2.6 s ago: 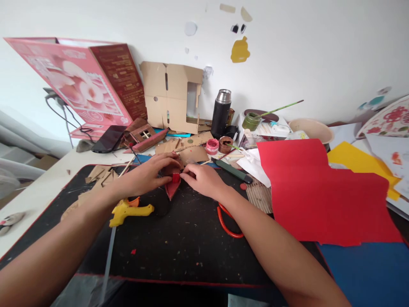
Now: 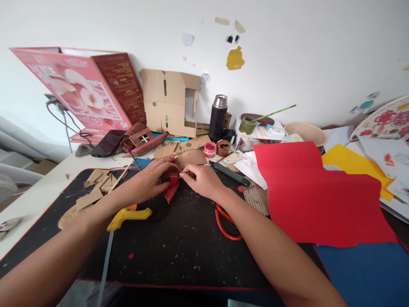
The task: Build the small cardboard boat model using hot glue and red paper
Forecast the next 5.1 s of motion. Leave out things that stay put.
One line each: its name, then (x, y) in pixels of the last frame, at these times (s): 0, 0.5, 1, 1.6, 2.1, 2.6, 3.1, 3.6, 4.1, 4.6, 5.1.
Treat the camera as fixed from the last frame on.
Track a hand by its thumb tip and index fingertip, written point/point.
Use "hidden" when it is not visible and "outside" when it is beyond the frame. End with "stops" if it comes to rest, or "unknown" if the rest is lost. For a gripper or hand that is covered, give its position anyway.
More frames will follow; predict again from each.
small red and brown cardboard boat: (171, 186) (172, 186) (172, 186) (170, 186) (156, 184) stops
left hand: (174, 181)/(179, 170) (173, 181)/(179, 171) (172, 181)/(179, 171) (165, 180)/(178, 161) (141, 177)/(149, 162) (138, 185)/(148, 172) (175, 195)/(173, 200) (110, 169)/(115, 175) (70, 142)/(46, 120) (130, 176)/(138, 156) (142, 188)/(154, 168)
right hand: (180, 175)/(182, 177) (180, 174)/(182, 177) (180, 175)/(182, 177) (184, 168)/(187, 173) (183, 171)/(193, 179) (200, 180)/(209, 189) (166, 200)/(178, 213) (195, 190)/(196, 196) (204, 197)/(203, 198) (197, 190)/(201, 189) (196, 185)/(199, 190)

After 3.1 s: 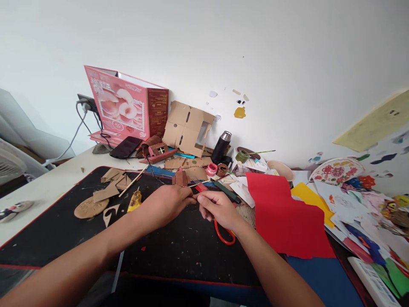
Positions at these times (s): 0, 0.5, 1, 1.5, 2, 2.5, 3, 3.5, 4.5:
thin white stick: (204, 203) (204, 203) (204, 203) (204, 202) (205, 201) (202, 200) (202, 200) (200, 198) (196, 196)
left hand: (193, 198)/(188, 202) (155, 169)/(151, 175) (130, 145)/(111, 126) (164, 177)/(165, 164) (173, 187)/(176, 175) (190, 194)/(195, 191) (199, 192)/(199, 195) (194, 187)/(192, 191) (198, 197)/(193, 202)
right hand: (197, 196)/(197, 210) (212, 194)/(207, 201) (207, 205)/(206, 208) (200, 201)/(202, 201) (201, 195)/(203, 200) (199, 194)/(202, 198) (201, 194)/(204, 199) (204, 192)/(205, 195) (196, 185)/(196, 189)

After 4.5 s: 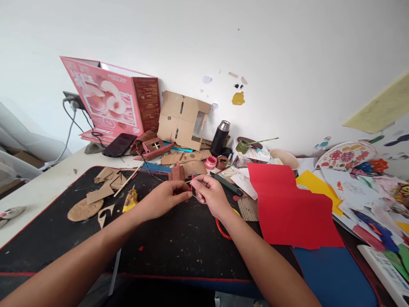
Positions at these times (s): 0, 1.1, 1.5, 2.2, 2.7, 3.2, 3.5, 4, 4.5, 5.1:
small red and brown cardboard boat: (178, 175) (178, 175) (178, 175) (178, 175) (178, 175) (178, 175) (178, 175) (181, 186) (183, 187) (186, 187)
thin white stick: (192, 193) (186, 192) (183, 192) (174, 188) hidden hidden hidden hidden hidden hidden
left hand: (194, 194)/(190, 199) (185, 199)/(181, 204) (181, 200)/(178, 206) (170, 198)/(172, 199) (171, 199)/(172, 202) (176, 207)/(179, 209) (175, 206)/(177, 208) (176, 186)/(175, 184) (175, 184)/(174, 184) (176, 180)/(176, 180)
right hand: (190, 181)/(193, 185) (187, 183)/(189, 185) (184, 186)/(187, 188) (177, 182)/(179, 186) (178, 180)/(180, 184) (179, 180)/(181, 184) (180, 181)/(181, 184) (178, 182)/(178, 184) (178, 182)/(178, 185) (180, 179)/(178, 182)

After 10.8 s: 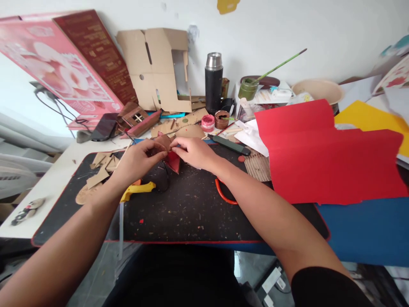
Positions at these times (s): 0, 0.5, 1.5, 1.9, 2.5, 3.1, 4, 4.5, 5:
small red and brown cardboard boat: (171, 155) (171, 156) (171, 155) (171, 155) (169, 154) (169, 154) (168, 157) (163, 152) (162, 154)
left hand: (167, 153)/(165, 154) (166, 152)/(165, 154) (167, 152)/(166, 154) (168, 152)/(167, 154) (162, 162)/(160, 164) (167, 168)/(168, 170) (166, 170)/(167, 172) (159, 162)/(160, 165) (159, 165)/(160, 167)
right hand: (173, 149)/(169, 150) (173, 149)/(169, 151) (173, 150)/(170, 151) (174, 150)/(170, 151) (174, 146)/(172, 149) (180, 148)/(178, 152) (178, 151)/(176, 154) (176, 154)/(175, 158) (176, 155)/(174, 158)

